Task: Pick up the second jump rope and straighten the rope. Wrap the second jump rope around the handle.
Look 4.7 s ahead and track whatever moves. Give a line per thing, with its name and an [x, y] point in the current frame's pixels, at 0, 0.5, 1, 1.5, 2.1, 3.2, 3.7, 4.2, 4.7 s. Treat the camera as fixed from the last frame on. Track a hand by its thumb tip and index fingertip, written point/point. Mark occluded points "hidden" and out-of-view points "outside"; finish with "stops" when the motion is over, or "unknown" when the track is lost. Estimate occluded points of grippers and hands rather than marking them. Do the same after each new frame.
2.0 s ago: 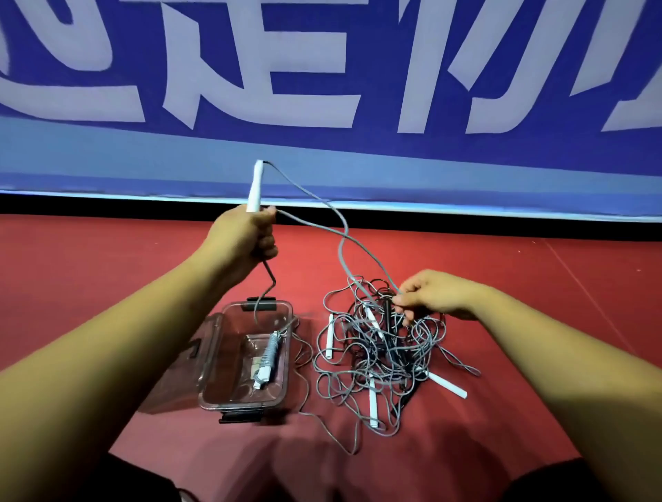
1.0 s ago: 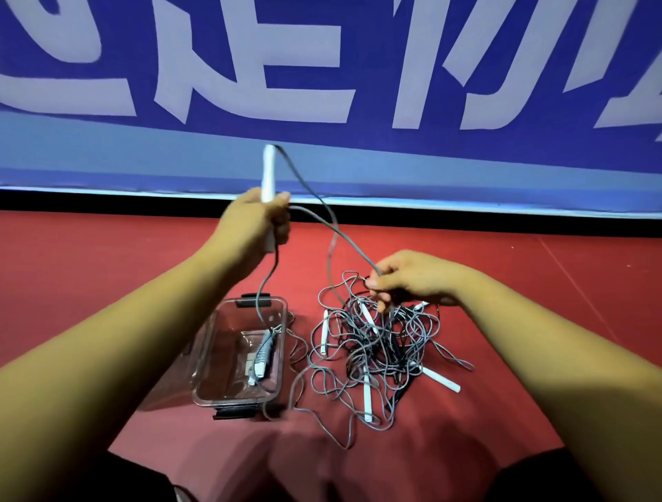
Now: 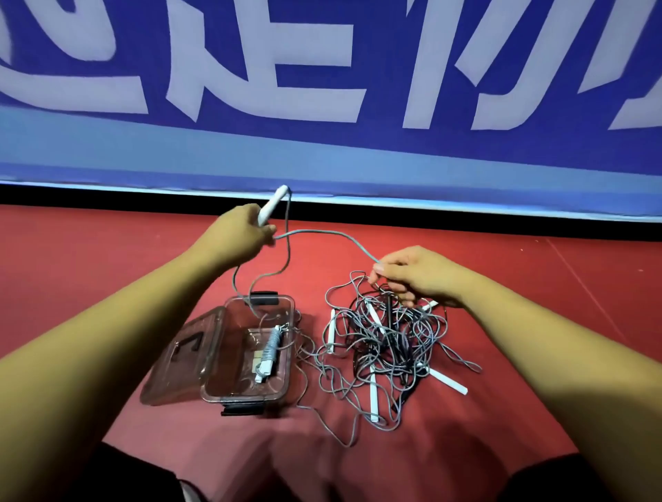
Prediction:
gray jump rope with white handles: [265, 215] [288, 198] [319, 233] [265, 203] [322, 223] [284, 181] [275, 174] [311, 207] [268, 204]
left hand: [271, 229]/[262, 234] [306, 212]/[294, 211] [334, 245]/[331, 251] [279, 210]/[274, 214] [337, 238]/[330, 240] [309, 191]/[299, 192] [283, 187]/[276, 184] [332, 218]/[330, 217] [284, 213]/[282, 213]
right hand: [374, 269]/[372, 285] [364, 276]/[378, 290] [339, 270]/[344, 286] [400, 284]/[395, 304] [367, 262]/[356, 277] [370, 304]/[376, 320] [350, 235]/[347, 259] [334, 230]/[331, 258] [373, 263]/[376, 288]

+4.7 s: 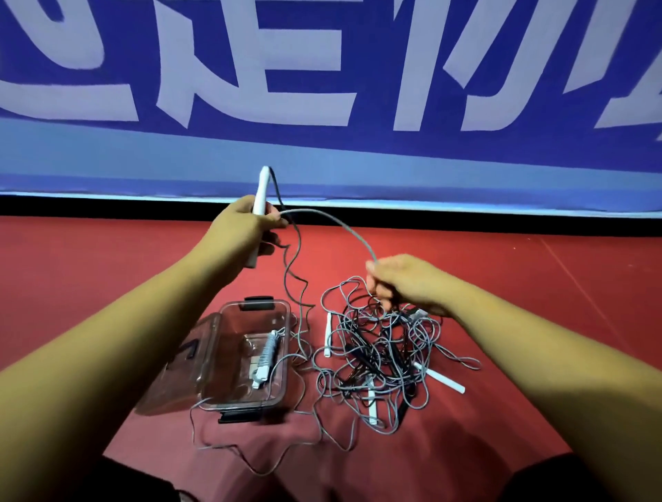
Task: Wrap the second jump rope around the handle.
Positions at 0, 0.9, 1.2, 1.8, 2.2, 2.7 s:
gray jump rope with white handles: [260, 209] [324, 301] [313, 304] [313, 293] [325, 276] [290, 207]
left hand: [276, 217]/[274, 217] [347, 306]/[361, 297] [340, 304]/[357, 296] [335, 296]/[345, 305] [329, 303]/[347, 290] [311, 203]/[311, 211]
right hand: [365, 265]/[369, 289] [357, 226]/[349, 244] [341, 249]/[345, 267] [359, 249]/[357, 260] [360, 231]/[350, 245] [343, 226]/[338, 247]

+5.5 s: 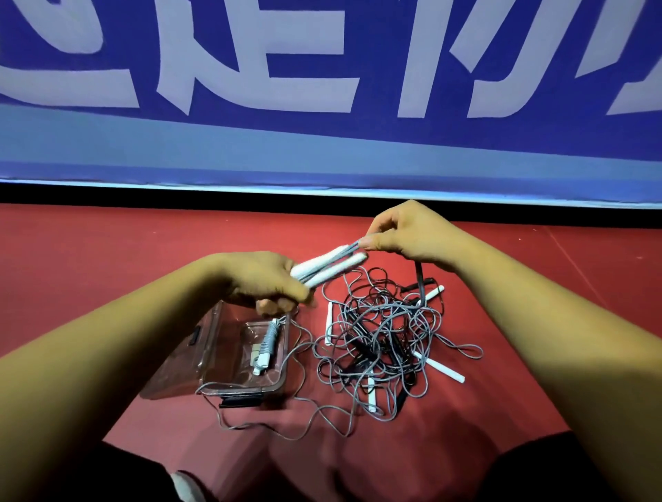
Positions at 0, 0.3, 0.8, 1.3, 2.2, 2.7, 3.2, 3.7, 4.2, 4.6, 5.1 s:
gray jump rope with white handles: [310, 274] [315, 279] [247, 214] [295, 267] [301, 220] [299, 274] [327, 283] [305, 231] [304, 265] [327, 277] [307, 224]
left hand: [306, 303]/[297, 298] [298, 303]/[295, 294] [258, 244]/[257, 233] [278, 273]/[284, 268] [317, 238]/[319, 216] [300, 292]/[292, 271] [322, 299]/[327, 279] [320, 247]/[322, 230] [297, 278]/[304, 263] [338, 297]/[315, 282] [320, 231]/[323, 231]
right hand: [357, 244]/[366, 248] [357, 240]/[355, 246] [318, 264]/[312, 283] [322, 247]/[328, 263] [330, 273]/[333, 290] [323, 271]/[334, 282] [346, 247]/[353, 250] [346, 265]/[332, 266] [326, 278]/[330, 282] [337, 257]/[346, 255] [334, 256]/[327, 273]

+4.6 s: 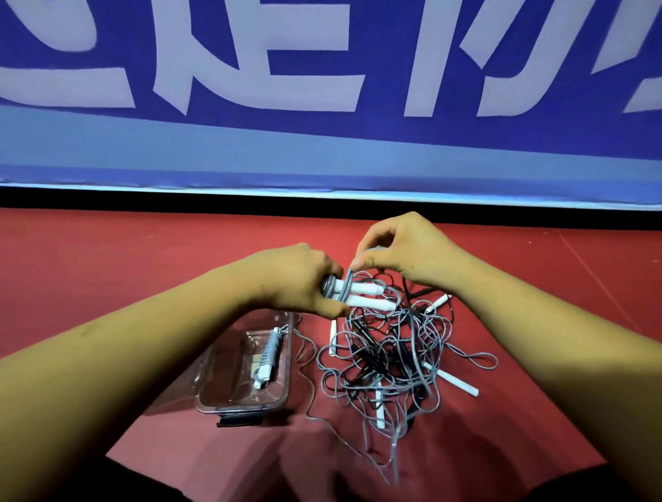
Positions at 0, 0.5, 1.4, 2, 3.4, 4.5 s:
gray jump rope with white handles: [336, 289] [313, 229] [332, 268] [294, 239] [305, 252] [334, 244]
left hand: [348, 310]/[322, 294] [329, 237]/[332, 237] [356, 293]/[349, 281] [306, 260]/[298, 242] [302, 267]/[315, 249] [362, 260]/[377, 210]
right hand: [348, 267]/[358, 263] [343, 265]/[336, 283] [366, 247]/[359, 252] [329, 280]/[343, 292] [336, 283]/[354, 292] [364, 264]/[354, 263]

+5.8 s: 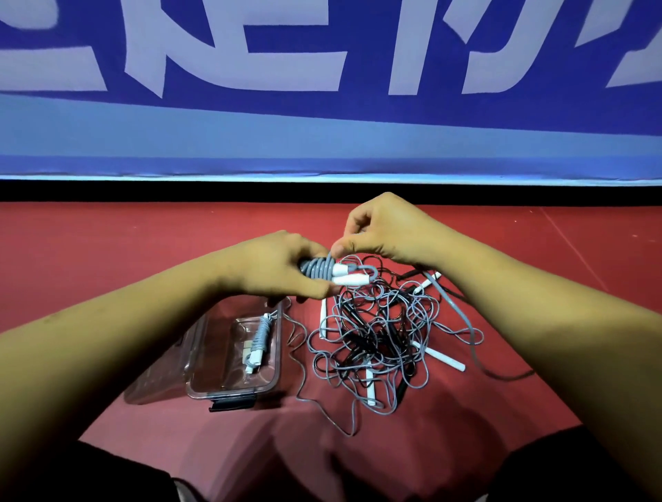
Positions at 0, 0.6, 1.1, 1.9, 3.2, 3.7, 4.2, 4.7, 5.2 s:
gray jump rope with white handles: [318, 269] [277, 202] [299, 253] [296, 204] [308, 223] [288, 218] [304, 271] [311, 263] [308, 213]
left hand: [335, 289]/[320, 287] [301, 201]/[302, 206] [304, 269]/[303, 259] [320, 203]/[329, 186] [329, 250]/[327, 238] [303, 240]/[306, 222] [298, 288]/[308, 274] [330, 294]/[317, 261] [332, 217]/[329, 197]
right hand: [322, 255]/[348, 251] [333, 243]/[326, 259] [314, 237]/[325, 249] [341, 230]/[328, 245] [336, 223]/[324, 234] [323, 240]/[331, 253] [319, 260]/[333, 271] [331, 236]/[337, 249] [342, 214]/[337, 207]

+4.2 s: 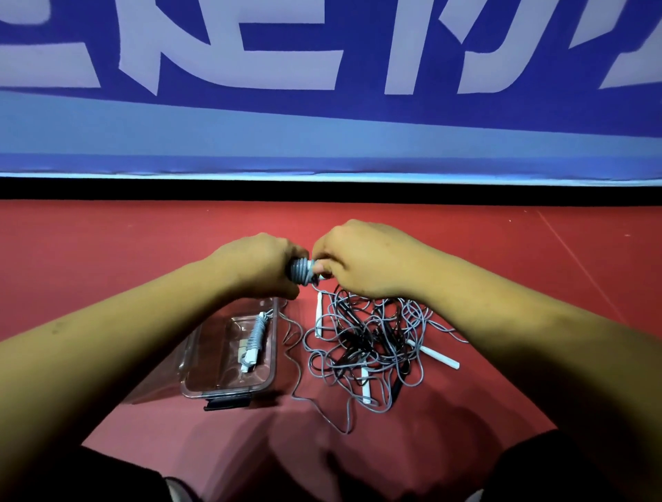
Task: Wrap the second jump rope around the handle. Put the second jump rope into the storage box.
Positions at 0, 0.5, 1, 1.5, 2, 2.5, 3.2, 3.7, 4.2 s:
gray jump rope with white handles: [299, 270] [306, 263] [303, 212] [293, 234] [295, 237] [297, 223] [300, 235] [304, 229] [309, 214]
left hand: [294, 287]/[303, 273] [325, 294]/[312, 260] [327, 217]/[324, 197] [320, 206]/[321, 203] [318, 200]/[317, 202] [318, 179]/[316, 182] [320, 197]/[317, 192] [328, 202]/[329, 172] [332, 219]/[338, 179]
right hand: [314, 260]/[328, 271] [326, 236]/[332, 249] [338, 213]/[332, 206] [344, 202]/[333, 202] [346, 189]/[332, 189] [344, 165]/[336, 164] [334, 183]/[332, 156] [334, 181]/[328, 191] [341, 191]/[337, 192]

